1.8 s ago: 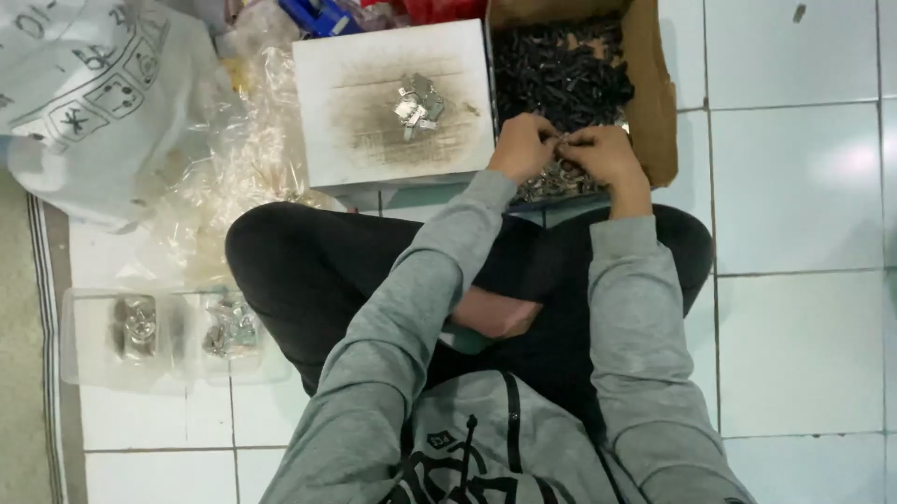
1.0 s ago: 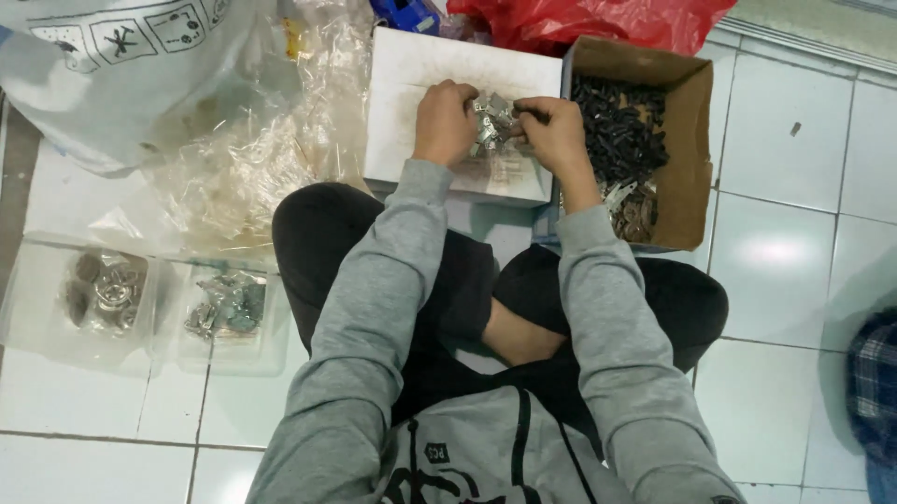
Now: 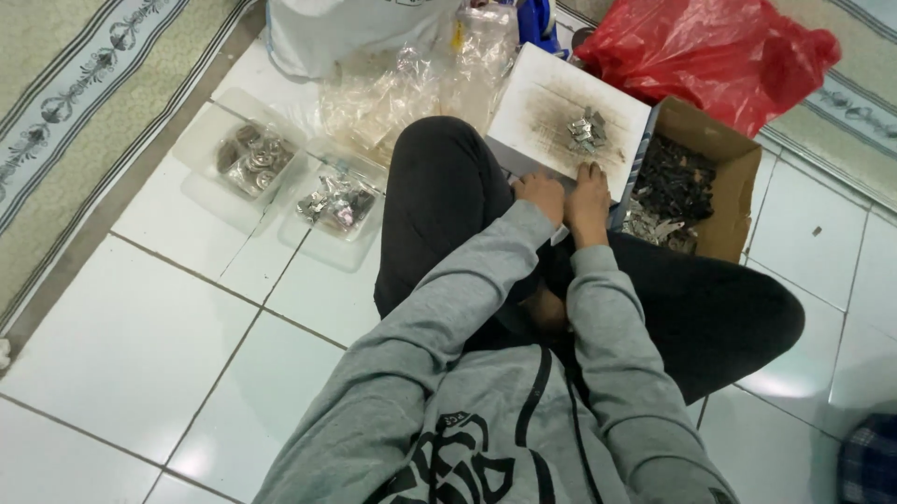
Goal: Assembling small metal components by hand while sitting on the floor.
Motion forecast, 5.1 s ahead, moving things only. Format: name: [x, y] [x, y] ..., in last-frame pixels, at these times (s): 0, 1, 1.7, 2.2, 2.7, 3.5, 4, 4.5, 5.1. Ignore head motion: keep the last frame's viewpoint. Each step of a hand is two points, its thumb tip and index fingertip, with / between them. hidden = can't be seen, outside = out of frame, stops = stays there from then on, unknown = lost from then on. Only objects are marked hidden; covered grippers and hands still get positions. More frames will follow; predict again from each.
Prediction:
small clear zip bag: hidden hidden hidden hidden [421, 64] [617, 111] [640, 102] [641, 99] [645, 113]
left hand: [550, 203]/[545, 194] [448, 81]/[450, 77] [416, 35]/[415, 21] [455, 134]/[454, 118] [427, 82]/[423, 93] [606, 99]/[598, 109] [640, 113]/[636, 110] [640, 111]/[638, 108] [631, 116]/[629, 123]
right hand: [573, 192]/[581, 162] [592, 170]/[591, 163] [592, 172]/[592, 160] [589, 177]/[592, 167] [591, 174]/[594, 166] [631, 120]/[629, 125] [637, 119]/[638, 120] [637, 119]/[639, 115] [664, 119]/[659, 115]

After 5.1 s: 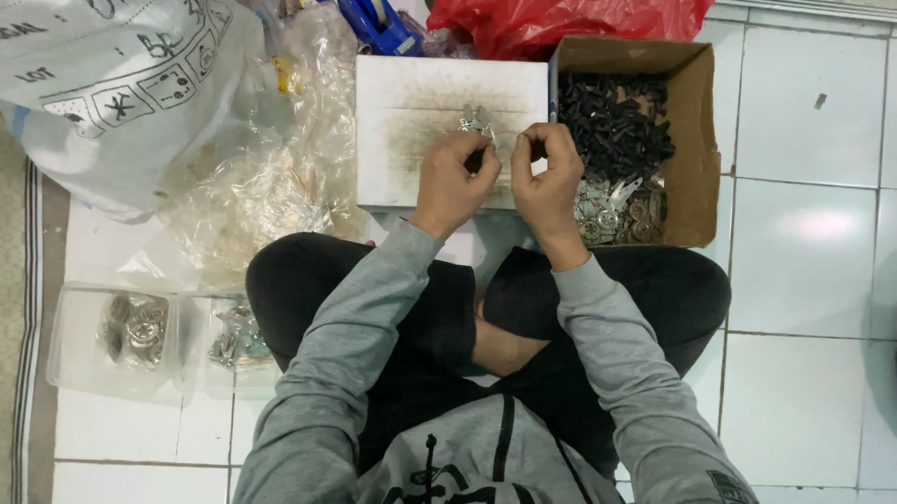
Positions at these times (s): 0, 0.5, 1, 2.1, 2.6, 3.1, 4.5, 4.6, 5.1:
small clear zip bag: [506, 137] [502, 155] [501, 153] [425, 112] [427, 115] [441, 119] [428, 110] [411, 103] [430, 110]
left hand: [491, 146]/[495, 152] [493, 170]/[512, 116] [516, 171]/[520, 130] [447, 123]/[430, 91] [448, 128]/[429, 96] [457, 132]/[445, 101] [451, 120]/[432, 85] [435, 110]/[414, 76] [441, 123]/[430, 91]
right hand: [532, 136]/[523, 135] [520, 139]/[518, 134] [522, 143]/[525, 137] [479, 147]/[462, 124] [484, 137]/[470, 121] [500, 101]/[502, 88] [486, 89]/[479, 82] [471, 131]/[490, 99] [469, 144]/[459, 131]

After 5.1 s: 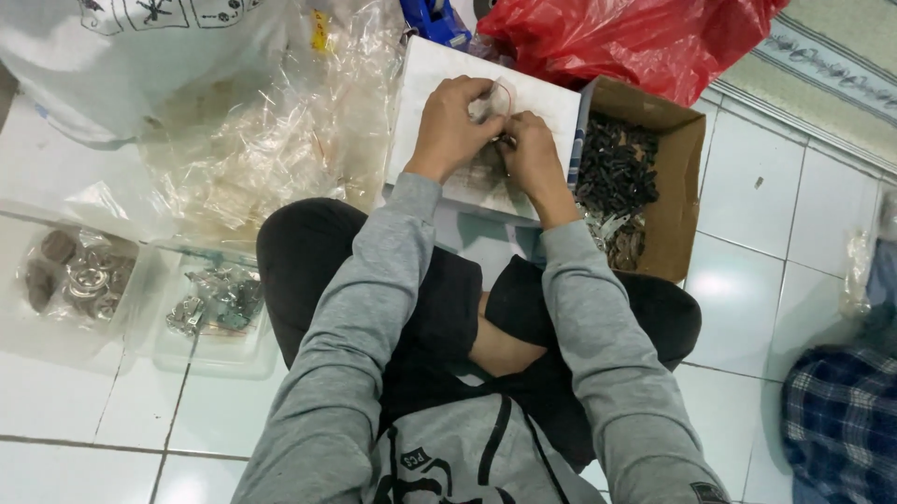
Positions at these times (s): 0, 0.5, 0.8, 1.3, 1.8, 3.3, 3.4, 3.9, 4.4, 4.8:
small clear zip bag: [491, 104] [491, 112] [502, 118] [504, 121] [500, 117] [487, 114] [489, 115] [488, 116] [482, 107] [485, 110]
left hand: [499, 119]/[494, 86] [501, 127]/[496, 94] [509, 134]/[507, 100] [515, 134]/[514, 108] [513, 132]/[511, 96] [500, 133]/[493, 94] [502, 133]/[495, 93] [503, 133]/[497, 94] [494, 122]/[481, 82] [496, 125]/[484, 91]
right hand: [503, 146]/[496, 132] [530, 126]/[534, 113] [535, 117]/[536, 101] [523, 114]/[523, 95] [534, 95]/[530, 90] [523, 116]/[530, 100] [525, 110]/[535, 91] [503, 97]/[500, 83] [498, 170]/[510, 132] [508, 149]/[506, 136]

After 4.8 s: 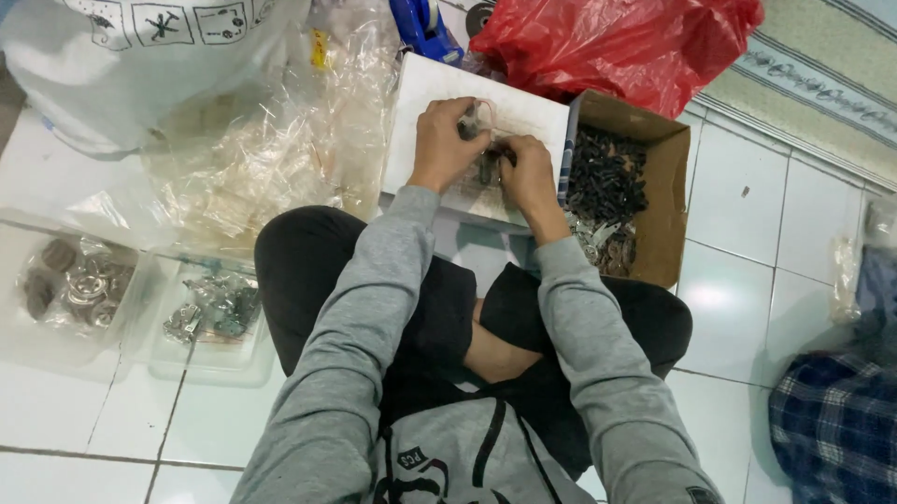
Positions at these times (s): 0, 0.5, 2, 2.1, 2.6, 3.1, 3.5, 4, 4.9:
small clear zip bag: [476, 120] [479, 123] [460, 107] [460, 106] [475, 123] [477, 127] [480, 129] stops
left hand: [488, 135]/[475, 103] [489, 139]/[480, 106] [465, 117]/[460, 91] [467, 116]/[462, 89] [485, 134]/[474, 108] [485, 139]/[475, 110] [488, 143]/[480, 112] stops
right hand: [500, 159]/[498, 146] [516, 136]/[520, 125] [469, 163]/[457, 130] [482, 161]/[477, 137] [499, 172]/[492, 159] [514, 143]/[513, 129] [501, 113]/[503, 97] [501, 108]/[498, 103] [507, 166]/[505, 157]

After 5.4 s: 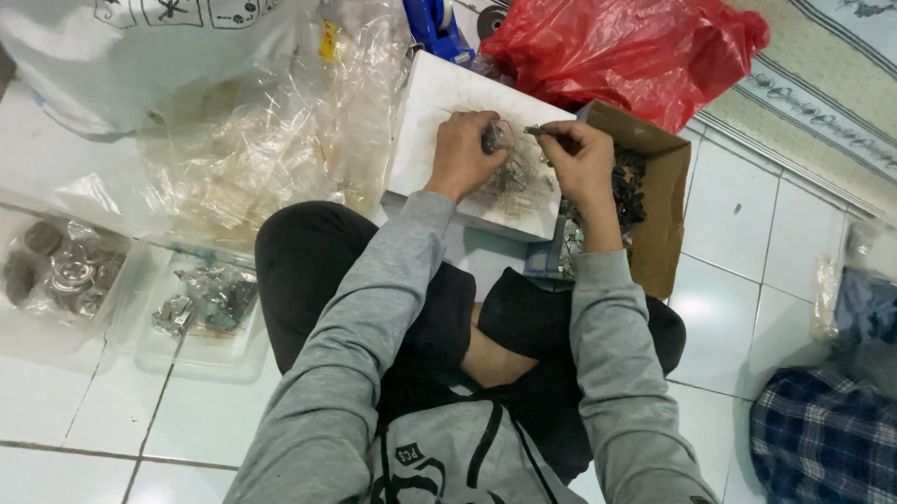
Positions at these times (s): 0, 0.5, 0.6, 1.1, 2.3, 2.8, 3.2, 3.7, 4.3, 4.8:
small clear zip bag: [496, 137] [495, 136] [497, 135] [495, 132] [488, 125] [489, 129] [489, 129] [484, 122] stops
bunch of small silver metal plates: [505, 176] [505, 176] [505, 176] [505, 176] [505, 176] [505, 176] [505, 176] [505, 176] [505, 176] [502, 143]
left hand: [504, 152]/[497, 119] [504, 151]/[498, 119] [505, 151]/[498, 119] [503, 149]/[495, 115] [501, 139]/[486, 111] [498, 145]/[489, 115] [501, 139]/[493, 116] [497, 129]/[495, 116] [492, 126]/[479, 107] [487, 128]/[475, 108]
right hand: [543, 136]/[543, 126] [508, 133]/[499, 123] [506, 127]/[500, 115] [538, 137]/[540, 127] [524, 143]/[524, 131] [512, 126]/[501, 112] [505, 117]/[496, 91] [515, 163]/[527, 144] [504, 174]/[507, 151] [492, 167]/[493, 156]

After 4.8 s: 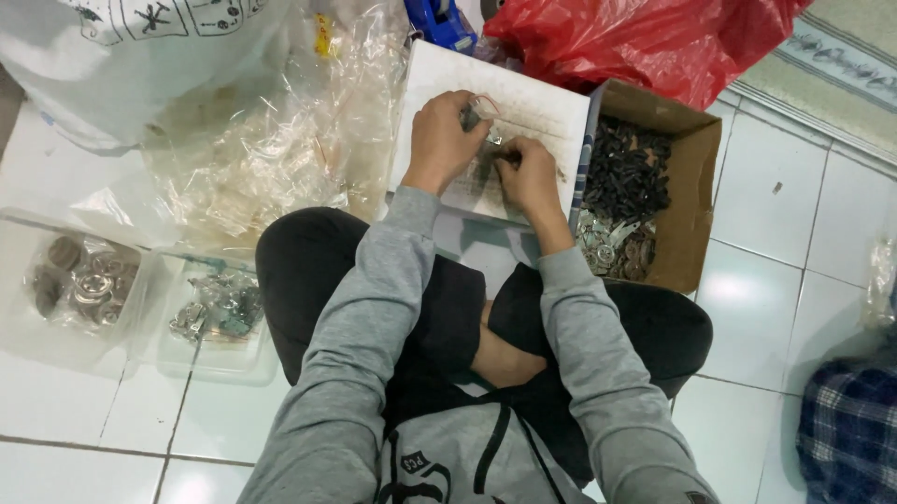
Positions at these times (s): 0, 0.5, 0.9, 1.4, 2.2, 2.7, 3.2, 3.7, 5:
small clear zip bag: [478, 113] [477, 114] [482, 116] [482, 114] [483, 119] [508, 145] [510, 163] [514, 149] [524, 161]
bunch of small silver metal plates: [498, 144] [503, 132] [510, 118] [469, 114] [497, 139] [515, 155] [520, 169] [532, 156] [550, 168]
left hand: [488, 123]/[475, 102] [487, 124]/[472, 103] [487, 128]/[476, 105] [492, 120]/[480, 117] [483, 124]/[482, 96] [501, 133]/[508, 126] [505, 141]/[508, 138] [497, 148]/[496, 145] [507, 191]/[511, 134]
right hand: [498, 161]/[500, 149] [493, 144]/[491, 135] [517, 124]/[522, 109] [500, 110]/[495, 105] [505, 122]/[500, 110] [516, 134]/[520, 129] [517, 144]/[522, 145] [514, 153]/[532, 136] [526, 193]/[553, 149]

